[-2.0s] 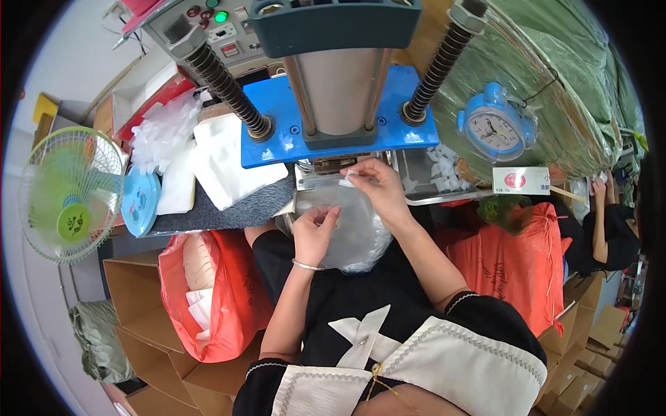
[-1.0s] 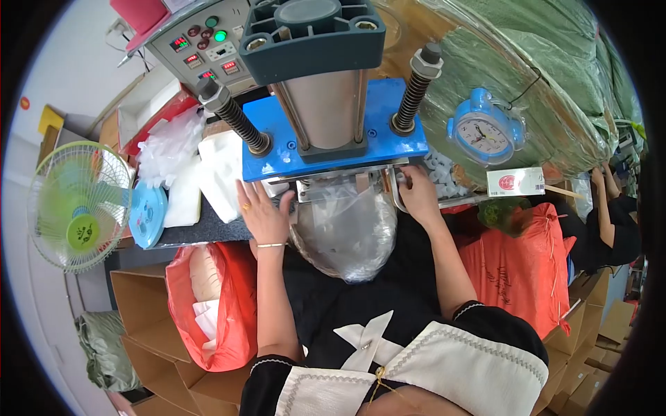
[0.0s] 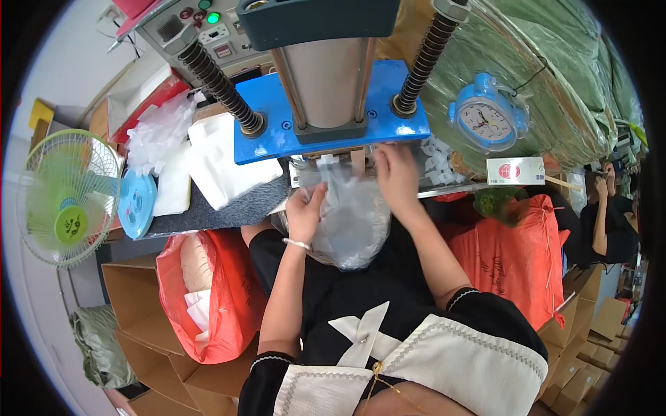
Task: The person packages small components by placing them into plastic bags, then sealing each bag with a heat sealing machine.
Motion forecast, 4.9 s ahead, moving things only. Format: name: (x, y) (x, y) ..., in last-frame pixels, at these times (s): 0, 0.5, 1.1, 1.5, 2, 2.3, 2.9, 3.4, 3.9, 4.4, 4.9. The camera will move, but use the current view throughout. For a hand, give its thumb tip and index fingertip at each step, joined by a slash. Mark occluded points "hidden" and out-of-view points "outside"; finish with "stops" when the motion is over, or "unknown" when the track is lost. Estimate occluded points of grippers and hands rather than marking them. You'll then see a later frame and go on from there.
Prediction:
clear plastic pouch: hidden (249, 186) (332, 209) (337, 200) (338, 200) (338, 200) hidden hidden hidden hidden hidden
clear plastic pouch: hidden hidden hidden hidden hidden (278, 196) (338, 211) (342, 204) (336, 198) hidden hidden
white plastic spout: hidden hidden (342, 182) (331, 162) hidden hidden hidden hidden hidden hidden hidden
white plastic spout: hidden hidden hidden hidden hidden hidden (353, 173) (332, 161) hidden hidden hidden
left hand: (323, 185)/(324, 194) (290, 196)/(260, 176) (337, 211)/(330, 213) (326, 179)/(327, 190) (288, 191)/(257, 176) (276, 204)/(271, 201) (339, 211)/(337, 212) (330, 193)/(332, 197) (288, 190)/(256, 172) (330, 212)/(323, 215) (326, 177)/(326, 188)
right hand: (378, 157)/(379, 150) (398, 141)/(399, 137) (344, 174)/(348, 165) (393, 153)/(393, 144) (400, 156)/(400, 145) (405, 153)/(405, 140) (355, 176)/(348, 161) (379, 159)/(381, 149) (403, 148)/(403, 136) (352, 171)/(342, 162) (399, 156)/(396, 148)

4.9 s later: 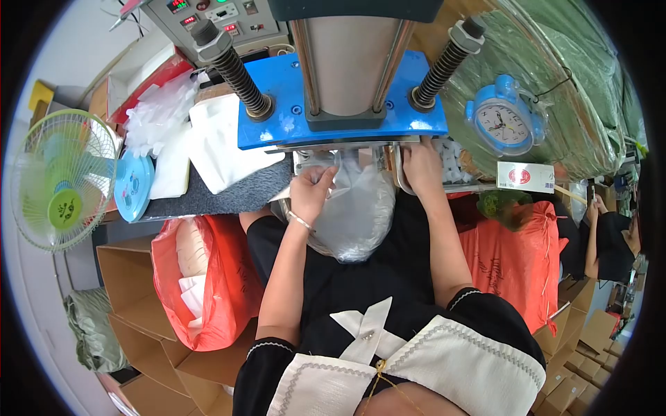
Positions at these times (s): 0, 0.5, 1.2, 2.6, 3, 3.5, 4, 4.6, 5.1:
clear plastic pouch: hidden (266, 184) (324, 204) (340, 190) hidden hidden hidden hidden hidden
clear plastic pouch: hidden hidden hidden hidden (332, 199) (349, 209) (340, 192) hidden hidden
clear plastic pouch: hidden hidden hidden hidden hidden hidden hidden (343, 210) (347, 195)
white plastic spout: hidden hidden hidden hidden (361, 175) (350, 162) hidden hidden hidden
white plastic spout: hidden hidden hidden hidden hidden hidden (408, 153) (346, 174) hidden
left hand: (332, 166)/(331, 177) (283, 199)/(276, 188) (310, 212)/(304, 214) (287, 167)/(250, 150) (321, 212)/(306, 211) (342, 199)/(342, 202) (285, 163)/(249, 145) (336, 202)/(331, 204) (320, 175)/(306, 176)
right hand: (408, 150)/(405, 142) (415, 142)/(416, 137) (405, 159)/(409, 148) (418, 131)/(416, 129) (375, 173)/(370, 165) (360, 168)/(359, 155) (407, 156)/(409, 148) (353, 174)/(339, 160) (413, 151)/(412, 143)

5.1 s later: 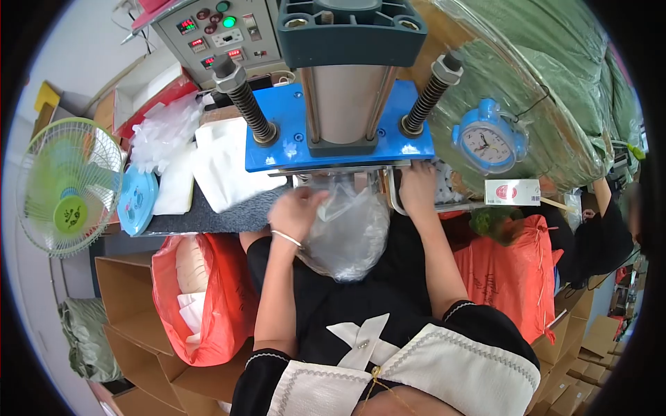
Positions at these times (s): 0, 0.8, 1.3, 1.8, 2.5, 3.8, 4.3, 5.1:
clear plastic pouch: hidden (339, 225) (338, 232) (343, 215) (339, 195) hidden hidden hidden
clear plastic pouch: hidden hidden hidden hidden (312, 221) (338, 213) hidden hidden
clear plastic pouch: hidden hidden hidden hidden hidden (283, 209) (341, 232) (343, 217)
white plastic spout: hidden (347, 188) (343, 195) (341, 186) (337, 173) hidden hidden hidden
white plastic spout: hidden hidden hidden hidden hidden (407, 177) (348, 197) hidden
left hand: (319, 197)/(304, 198) (330, 220)/(325, 224) (340, 218)/(337, 224) (330, 193)/(322, 199) (315, 225)/(307, 224) (278, 218)/(275, 220) (342, 221)/(341, 224) (331, 193)/(332, 200)
right hand: (406, 173)/(405, 166) (347, 191)/(342, 181) (346, 193)/(342, 183) (411, 165)/(411, 152) (385, 192)/(378, 177) (413, 176)/(408, 166) (351, 194)/(349, 188) (421, 173)/(426, 166)

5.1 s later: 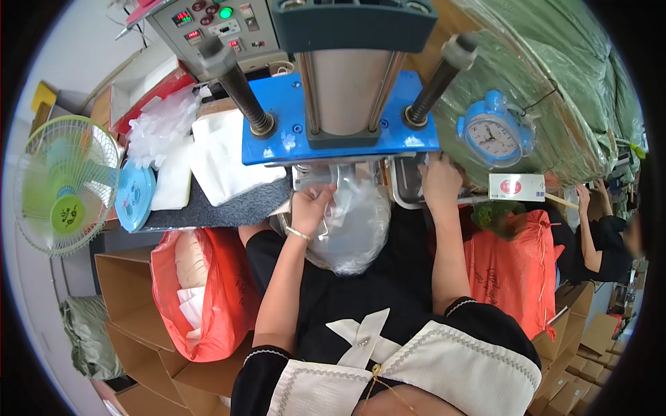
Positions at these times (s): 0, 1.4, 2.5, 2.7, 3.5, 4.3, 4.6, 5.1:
clear plastic pouch: hidden hidden (338, 223) (338, 224) (342, 206) hidden hidden hidden
clear plastic pouch: hidden hidden hidden hidden hidden (338, 222) (340, 211) (337, 203)
white plastic spout: hidden hidden hidden hidden hidden (345, 194) (335, 166) hidden
left hand: (331, 185)/(332, 193) (334, 200)/(337, 203) (339, 222)/(330, 222) (339, 210)/(338, 211) (327, 180)/(326, 189) (334, 220)/(327, 221) (330, 192)/(331, 199) (293, 212)/(277, 196)
right hand: (423, 165)/(429, 158) (360, 178)/(364, 164) (354, 190)/(351, 187) (347, 185)/(342, 184) (411, 168)/(409, 158) (350, 191)/(345, 185) (380, 167)/(384, 158) (403, 156)/(409, 148)

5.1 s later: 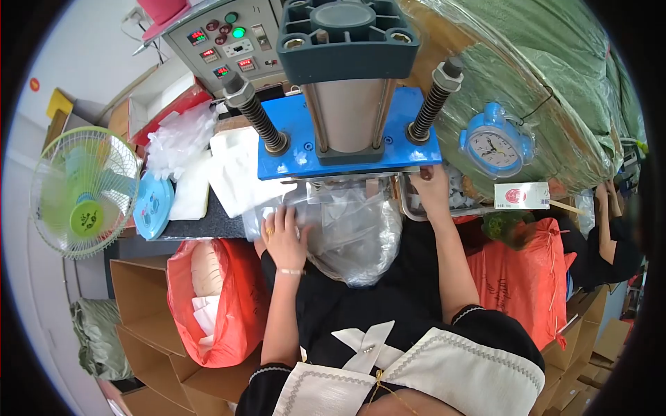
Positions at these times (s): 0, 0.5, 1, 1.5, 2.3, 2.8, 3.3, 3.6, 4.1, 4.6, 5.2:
clear plastic pouch: (276, 210) (347, 236) (353, 219) (349, 219) hidden hidden hidden hidden hidden hidden hidden
clear plastic pouch: hidden hidden hidden (277, 222) (351, 221) (349, 216) hidden hidden hidden hidden hidden
clear plastic pouch: hidden hidden hidden hidden hidden (279, 217) (350, 230) (353, 219) (350, 216) hidden hidden
clear plastic pouch: hidden hidden hidden hidden hidden hidden hidden hidden (279, 209) (350, 231) (351, 219)
left hand: (306, 225)/(291, 209) (344, 234)/(340, 234) (334, 205)/(316, 204) (291, 227)/(285, 231) (344, 196)/(345, 200) (301, 228)/(291, 220) (352, 224)/(348, 227) (343, 194)/(341, 208) (305, 224)/(289, 210) (348, 224)/(343, 228) (324, 199)/(309, 199)
right hand: (412, 170)/(417, 162) (357, 204)/(352, 200) (412, 172)/(412, 159) (404, 190)/(407, 182) (414, 171)/(414, 160) (419, 176)/(419, 170) (361, 192)/(354, 185) (417, 169)/(416, 159) (421, 164)/(422, 153) (363, 189)/(354, 181) (418, 176)/(417, 165)

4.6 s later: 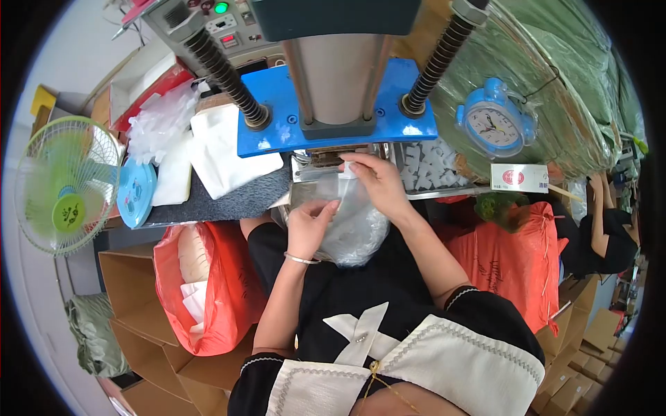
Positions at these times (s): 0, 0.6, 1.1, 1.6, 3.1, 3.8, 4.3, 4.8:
clear plastic pouch: (338, 210) (339, 198) (337, 179) hidden hidden hidden hidden hidden
clear plastic pouch: hidden hidden (315, 208) (343, 201) hidden hidden hidden hidden
clear plastic pouch: hidden hidden hidden hidden (341, 199) (335, 174) hidden hidden
white plastic spout: hidden hidden (374, 178) (337, 157) hidden hidden hidden hidden
left hand: (336, 203)/(331, 207) (310, 177)/(295, 177) (303, 215)/(293, 220) (332, 184)/(331, 197) (321, 179)/(311, 184) (330, 213)/(321, 215) (327, 173)/(329, 185) (284, 210)/(275, 199)
right hand: (352, 166)/(343, 157) (410, 153)/(409, 141) (382, 178)/(379, 166) (380, 160)/(378, 148) (412, 179)/(409, 172) (369, 171)/(369, 161) (409, 152)/(410, 142) (409, 151)/(418, 140)

